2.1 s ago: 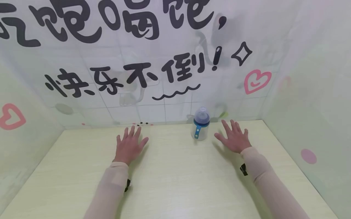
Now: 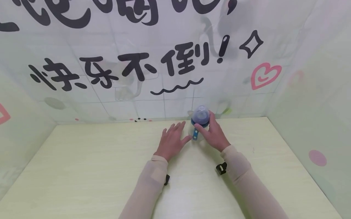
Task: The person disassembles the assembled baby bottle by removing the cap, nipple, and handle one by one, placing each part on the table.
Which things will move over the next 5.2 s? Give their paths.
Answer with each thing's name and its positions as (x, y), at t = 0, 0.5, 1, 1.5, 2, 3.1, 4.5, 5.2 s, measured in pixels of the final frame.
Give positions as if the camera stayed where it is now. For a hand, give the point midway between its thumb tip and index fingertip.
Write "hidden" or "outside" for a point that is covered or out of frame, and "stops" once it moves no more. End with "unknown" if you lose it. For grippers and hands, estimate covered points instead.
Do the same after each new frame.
clear baby bottle body: (199, 133) (195, 135) (190, 138) (187, 138) (182, 139) (178, 145) (176, 141) (172, 137)
translucent bottle cap: (201, 114) (197, 117) (193, 120) (193, 121) (194, 121) (197, 124) (200, 122) (211, 119)
nipple with dark blue collar: (200, 120) (196, 123) (193, 126) (191, 127) (190, 126) (191, 130) (189, 129) (184, 125)
blue and yellow handle ring: (196, 130) (194, 134) (192, 137) (191, 138) (190, 137) (190, 141) (187, 140) (182, 137)
left hand: (183, 128) (184, 129) (183, 131) (181, 132) (180, 133) (179, 140) (177, 137) (171, 134)
right hand: (196, 117) (190, 119) (187, 124) (186, 124) (187, 123) (190, 123) (194, 120) (204, 119)

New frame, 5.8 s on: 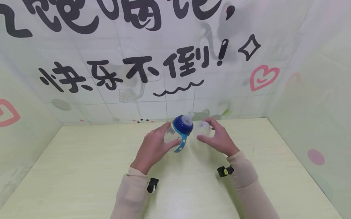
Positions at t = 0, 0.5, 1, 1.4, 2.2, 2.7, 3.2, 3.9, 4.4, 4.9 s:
translucent bottle cap: (202, 130) (197, 139) (194, 145) (194, 145) (194, 146) (194, 149) (194, 149) hidden hidden hidden
nipple with dark blue collar: (184, 124) (185, 124) (186, 125) (186, 125) (185, 124) (188, 126) (190, 127) stops
blue and yellow handle ring: (183, 136) (184, 136) (184, 137) (184, 137) (184, 136) (186, 138) (188, 139) stops
left hand: (172, 132) (173, 132) (173, 132) (173, 132) (173, 132) (175, 133) (177, 134) stops
right hand: (194, 129) (188, 139) (187, 146) (186, 147) (186, 147) (187, 125) (186, 126) (186, 127) (185, 127) (188, 123)

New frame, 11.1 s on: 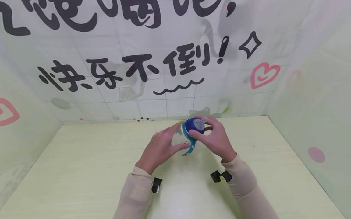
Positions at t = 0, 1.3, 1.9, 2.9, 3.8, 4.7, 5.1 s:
nipple with dark blue collar: (196, 126) (208, 120) (208, 125) (207, 134) (207, 138) stops
right hand: (187, 125) (200, 118) (199, 124) (200, 135) (200, 138) (197, 122) (194, 120)

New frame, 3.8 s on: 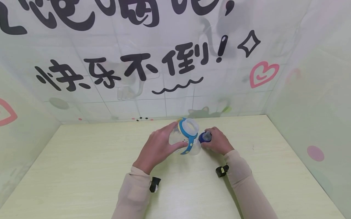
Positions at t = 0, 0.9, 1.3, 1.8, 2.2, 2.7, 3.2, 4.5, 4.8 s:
blue and yellow handle ring: (190, 136) (190, 135) (190, 135) (189, 135) (189, 134) (189, 134) (190, 133) (207, 122) (208, 122)
right hand: (199, 138) (196, 121) (193, 120) (184, 129) (182, 130) (179, 133) (181, 132) (199, 121) (201, 121)

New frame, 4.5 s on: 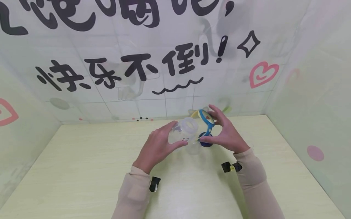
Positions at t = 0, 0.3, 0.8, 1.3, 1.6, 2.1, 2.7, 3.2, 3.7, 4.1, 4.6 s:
clear baby bottle body: (182, 133) (182, 133) (182, 132) (182, 132) (182, 132) (182, 132) (183, 132) (182, 132) (180, 131) (177, 134) (175, 139)
blue and yellow handle ring: (207, 122) (208, 122) (209, 125) (209, 127) (210, 129) (212, 132) (213, 138) stops
left hand: (177, 132) (177, 132) (177, 132) (177, 132) (177, 132) (177, 132) (177, 132) (177, 131) (174, 130) (172, 134) (170, 139)
right hand: (199, 121) (201, 121) (201, 124) (201, 127) (201, 129) (203, 131) (202, 132) (197, 125) (181, 126) (177, 132) (174, 137)

